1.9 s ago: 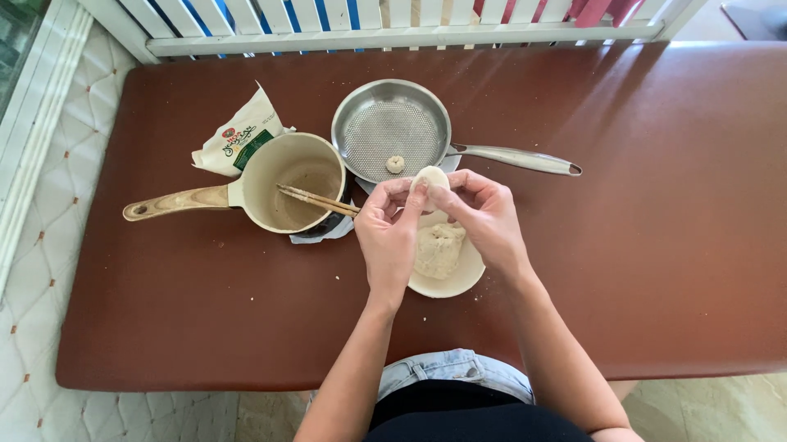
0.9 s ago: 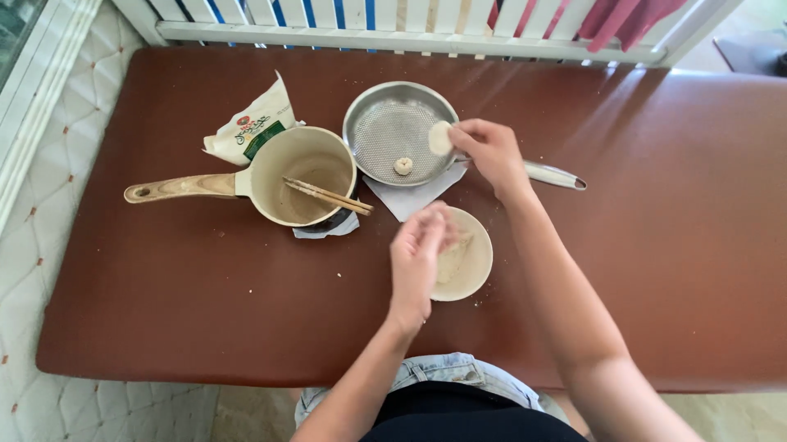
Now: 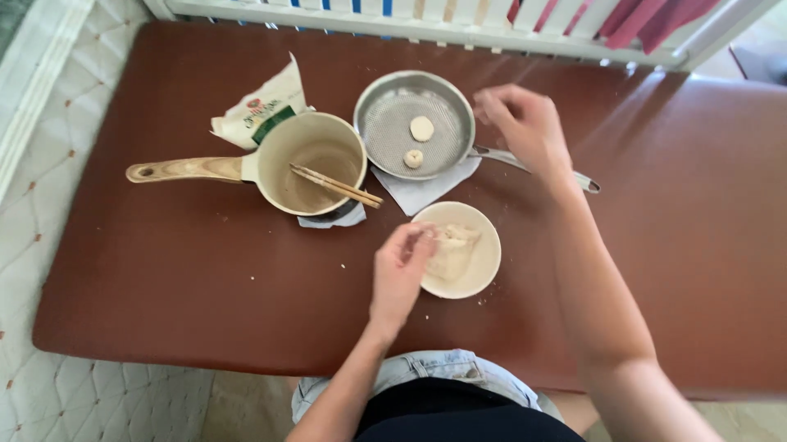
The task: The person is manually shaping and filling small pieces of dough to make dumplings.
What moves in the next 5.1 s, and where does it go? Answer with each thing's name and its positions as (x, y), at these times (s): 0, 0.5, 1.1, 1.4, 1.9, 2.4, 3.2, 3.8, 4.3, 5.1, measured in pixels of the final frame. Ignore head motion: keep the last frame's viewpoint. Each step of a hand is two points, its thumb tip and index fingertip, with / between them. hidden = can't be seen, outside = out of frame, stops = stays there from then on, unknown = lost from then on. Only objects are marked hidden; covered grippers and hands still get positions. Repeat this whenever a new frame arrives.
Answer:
small white dough ball: hidden hidden hidden hidden hidden (494, 249) (538, 228) (583, 207) (492, 200) (502, 197)
large lump of dough: (453, 252) (453, 252) (468, 256) (464, 259) (461, 256) (464, 257) (477, 259) (475, 262) stops
left hand: (432, 237)/(438, 228) (432, 244)/(430, 246) (465, 272)/(457, 248) (465, 272)/(452, 247) (461, 274)/(451, 234) (465, 267)/(464, 246) (473, 264)/(477, 251) (469, 266)/(473, 258) (474, 211)/(474, 181) (490, 189)/(502, 200)
right hand: (483, 102)/(477, 105) (487, 254)/(484, 234) (485, 260)/(481, 242) (481, 259)/(480, 243) (480, 257)/(468, 239) (490, 259)/(485, 242) (491, 273)/(490, 255) (582, 212)/(563, 230) (511, 210)/(506, 200) (518, 207)/(521, 188)

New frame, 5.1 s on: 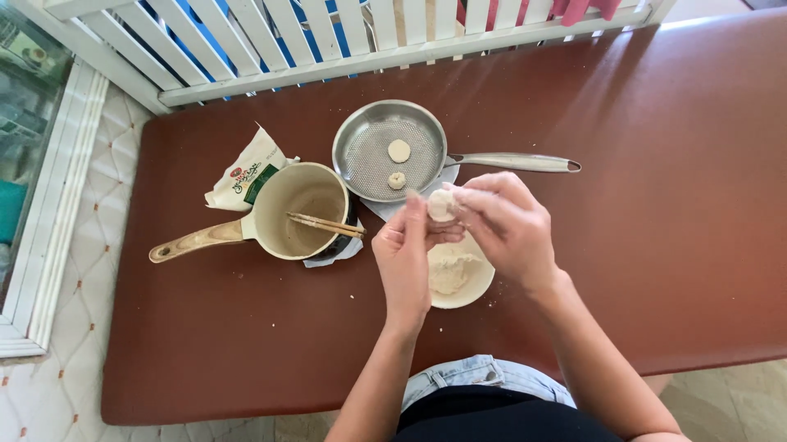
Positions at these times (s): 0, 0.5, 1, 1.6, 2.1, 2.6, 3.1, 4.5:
left hand: (426, 201)/(446, 207) (447, 209)/(444, 193) (430, 200)/(439, 200) (440, 205)/(444, 203) (423, 202)/(424, 196) (441, 214)/(445, 202) (424, 212)/(431, 207) (444, 212)/(450, 204)
right hand: (459, 211)/(456, 193) (472, 197)/(458, 183) (458, 206)/(446, 183) (462, 208)/(459, 201) (489, 185)/(463, 177) (460, 212)/(454, 202) (457, 228)/(447, 196) (459, 219)/(449, 191)

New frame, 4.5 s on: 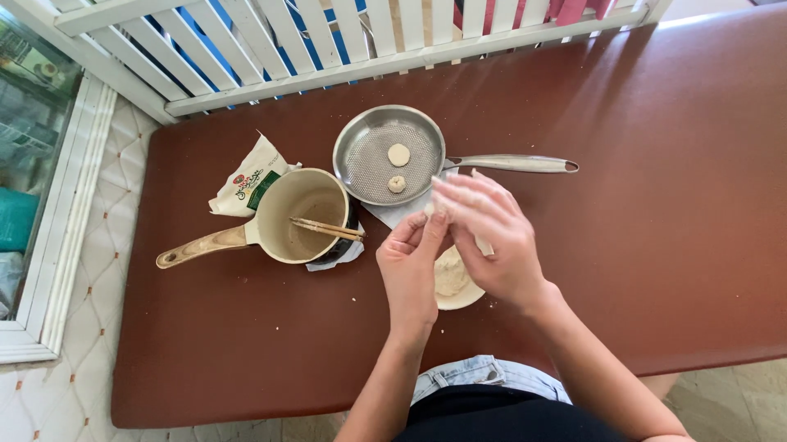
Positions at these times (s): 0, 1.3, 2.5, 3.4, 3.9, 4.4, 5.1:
left hand: (441, 217)/(447, 208) (435, 217)/(437, 210) (424, 212)/(463, 193) (351, 207)/(413, 164) (378, 215)/(422, 169) (368, 209)/(420, 173) (386, 219)/(423, 173)
right hand: (455, 223)/(443, 197) (458, 224)/(470, 156) (431, 216)/(407, 165) (391, 334)/(361, 291) (393, 297)/(363, 265) (396, 261)/(360, 218) (388, 294)/(366, 269)

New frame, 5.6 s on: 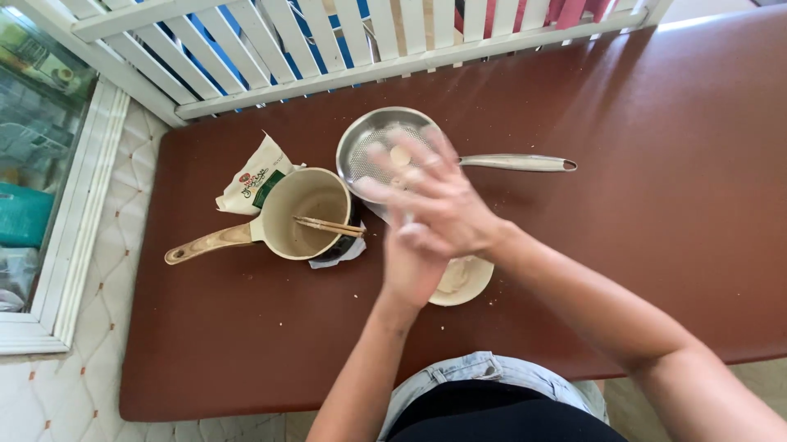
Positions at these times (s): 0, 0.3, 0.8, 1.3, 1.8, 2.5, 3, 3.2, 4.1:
left hand: (392, 211)/(424, 170) (383, 198)/(423, 178) (403, 230)/(425, 180) (362, 203)/(426, 178) (369, 206)/(422, 174) (416, 214)/(439, 193) (423, 226)/(430, 213) (454, 240)/(467, 210) (382, 205)/(425, 179)
right hand: (397, 254)/(368, 208) (408, 274)/(372, 231) (405, 244)/(375, 207) (407, 272)/(384, 227) (396, 331)/(355, 290) (436, 234)/(438, 208) (455, 226)/(439, 194) (460, 194)/(449, 151) (396, 293)/(371, 241)

